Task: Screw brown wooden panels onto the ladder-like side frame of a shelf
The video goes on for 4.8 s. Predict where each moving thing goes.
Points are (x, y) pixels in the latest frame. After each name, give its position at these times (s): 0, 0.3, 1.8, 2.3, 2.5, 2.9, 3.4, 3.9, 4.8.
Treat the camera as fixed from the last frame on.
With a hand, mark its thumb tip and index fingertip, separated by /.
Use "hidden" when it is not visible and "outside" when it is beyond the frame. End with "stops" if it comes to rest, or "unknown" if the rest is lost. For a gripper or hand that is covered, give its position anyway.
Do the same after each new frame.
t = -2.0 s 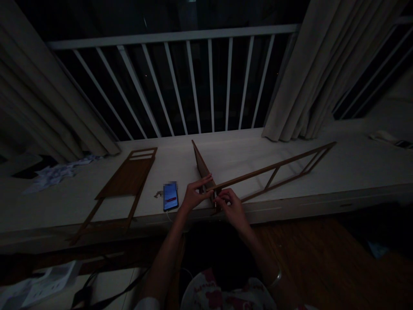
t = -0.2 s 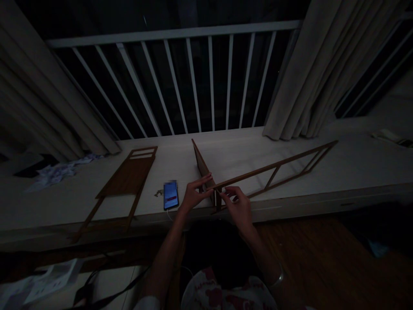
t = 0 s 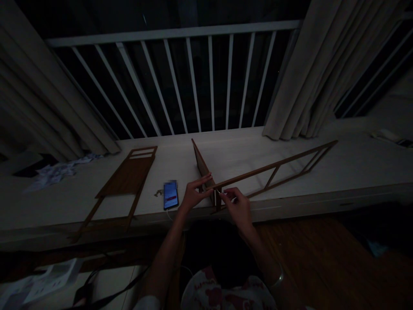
right hand: (223, 194)/(225, 193) (222, 196)/(221, 199) (222, 195)/(221, 193) (223, 194)/(227, 185) (223, 194)/(231, 183) (222, 195)/(218, 192) (219, 195)/(215, 193) (218, 192)/(217, 192) (217, 195)/(215, 198)

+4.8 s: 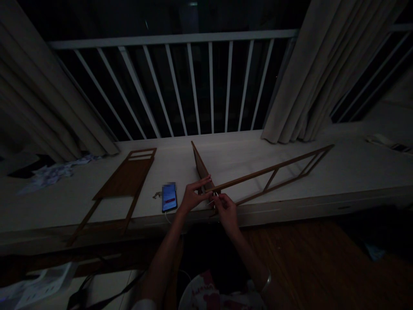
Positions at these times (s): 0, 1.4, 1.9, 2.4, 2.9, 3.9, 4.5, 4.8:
right hand: (217, 198)/(214, 200) (220, 197)/(223, 193) (221, 193)/(224, 183) (222, 194)/(233, 190) (221, 196)/(219, 184) (220, 198)/(218, 195) stops

